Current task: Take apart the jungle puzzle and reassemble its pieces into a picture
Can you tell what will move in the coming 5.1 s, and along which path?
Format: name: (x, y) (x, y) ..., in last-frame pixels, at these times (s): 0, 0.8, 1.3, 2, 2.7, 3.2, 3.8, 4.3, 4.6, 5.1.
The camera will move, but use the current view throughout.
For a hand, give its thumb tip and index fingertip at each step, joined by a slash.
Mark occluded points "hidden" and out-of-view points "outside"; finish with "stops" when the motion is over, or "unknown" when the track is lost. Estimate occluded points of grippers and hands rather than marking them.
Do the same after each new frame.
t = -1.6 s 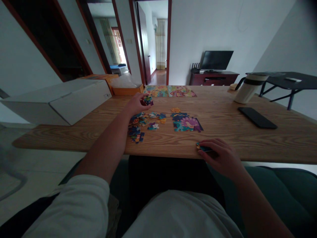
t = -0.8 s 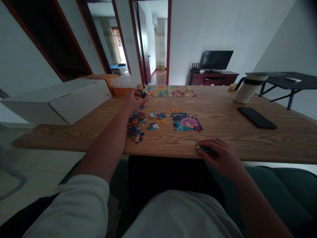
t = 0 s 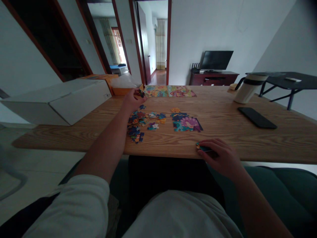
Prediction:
teal and dark blue puzzle piece: (140, 93) (141, 94) (142, 97) (147, 101) (151, 99) (136, 114) (119, 130) stops
left hand: (146, 99)/(141, 91) (147, 100)/(141, 91) (148, 101)/(144, 96) (153, 102)/(148, 103) (152, 98)/(152, 104) (149, 102)/(148, 100) (130, 121)/(131, 115) (123, 117)/(122, 112) (140, 122)/(141, 114) (143, 125)/(145, 117)
right hand: (200, 151)/(199, 147) (200, 152)/(199, 147) (200, 151)/(199, 147) (200, 152)/(199, 147) (200, 152)/(199, 147) (200, 152)/(199, 147) (200, 152)/(199, 147) (200, 152)/(199, 147) (200, 151)/(199, 147) (203, 158)/(199, 142)

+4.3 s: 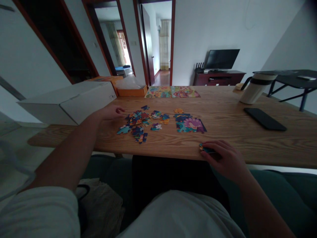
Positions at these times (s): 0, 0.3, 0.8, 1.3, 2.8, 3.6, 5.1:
teal and pink puzzle piece: (206, 149) (206, 148) (207, 149) (205, 150) (175, 129) (155, 139) (156, 139)
left hand: (128, 117)/(126, 112) (144, 122)/(145, 114) (147, 126)/(149, 117) (147, 118)/(147, 112) (177, 136)/(181, 128) (153, 146)/(156, 138) (148, 121)/(148, 112)
right hand: (204, 153)/(202, 148) (204, 153)/(202, 148) (207, 160)/(203, 143) (210, 159)/(203, 147) (205, 121)/(204, 121) (205, 122)/(204, 122) (205, 124)/(204, 124)

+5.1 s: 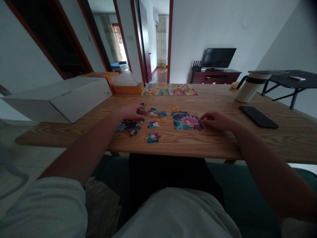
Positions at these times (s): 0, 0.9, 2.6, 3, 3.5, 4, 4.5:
reddish patterned puzzle piece: (141, 112) (139, 106) (146, 107) (146, 107) (147, 99) (147, 105) (146, 107)
left hand: (145, 119)/(145, 110) (143, 111)/(142, 104) (144, 116)/(141, 114) (145, 109)/(145, 108) (145, 101)/(146, 102) (148, 103)/(147, 104) (142, 104)/(142, 103)
right hand: (201, 122)/(200, 122) (202, 121)/(200, 122) (202, 121)/(201, 122) (202, 122)/(201, 122) (202, 121)/(201, 121) (202, 121)/(201, 121) (190, 112)/(190, 112)

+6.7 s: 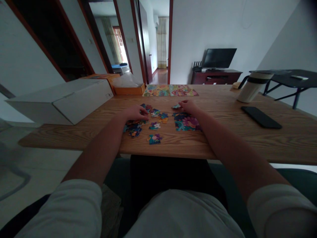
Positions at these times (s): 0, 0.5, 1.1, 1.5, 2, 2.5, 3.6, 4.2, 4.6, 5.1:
dark blue puzzle piece with orange back: (164, 120) (164, 120) (162, 117) (162, 119) (166, 114) (167, 114) (167, 114) (167, 115) (168, 115) (180, 91)
left hand: (149, 120)/(148, 116) (158, 121)/(160, 114) (158, 117)/(154, 116) (158, 117)/(156, 116) (158, 118)/(158, 112) (153, 117)/(156, 111) (154, 109)/(152, 99) (152, 110)/(154, 111) (150, 110)/(154, 110) (150, 108)/(152, 107)
right hand: (179, 103)/(179, 106) (163, 126)/(166, 120) (163, 122)/(165, 116) (164, 122)/(165, 118) (166, 111)/(171, 118) (168, 111)/(169, 115) (167, 111)/(167, 114) (168, 113)/(167, 114) (169, 114)/(169, 114) (183, 92)/(182, 92)

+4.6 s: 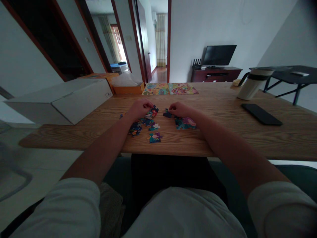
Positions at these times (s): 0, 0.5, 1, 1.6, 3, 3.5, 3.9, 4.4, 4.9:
dark blue puzzle piece with orange back: (168, 114) (180, 89) (192, 103) (190, 105) stops
red and navy puzzle piece: (154, 110) (153, 108) (161, 112) stops
left hand: (150, 108)/(153, 109) (150, 106)/(151, 106) (155, 111)/(160, 109) (133, 115)/(131, 111) (136, 113)/(134, 107) (137, 114)/(136, 107) (137, 115)/(137, 106) (139, 115)/(138, 109) (140, 112)/(139, 103)
right hand: (169, 112)/(169, 113) (182, 90)/(182, 90) (194, 101)/(193, 103) (191, 106)/(192, 106) stops

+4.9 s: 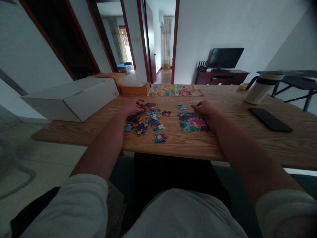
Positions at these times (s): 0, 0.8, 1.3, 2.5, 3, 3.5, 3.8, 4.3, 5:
maroon puzzle piece: (141, 105) (135, 102) (135, 110) (135, 110) (135, 110) (135, 110) (137, 110) (137, 107) hidden
left hand: (145, 112)/(144, 102) (133, 100)/(132, 99) (145, 130)/(144, 122) (130, 124)/(129, 117) (112, 115)/(112, 109) (144, 123)/(140, 120) (138, 115)/(140, 110) (142, 113)/(142, 106) (139, 122)/(138, 115)
right hand: (195, 108)/(196, 108) (195, 108)/(196, 109) (196, 110)/(198, 106) (205, 112)/(204, 109) (205, 112)/(205, 110) stops

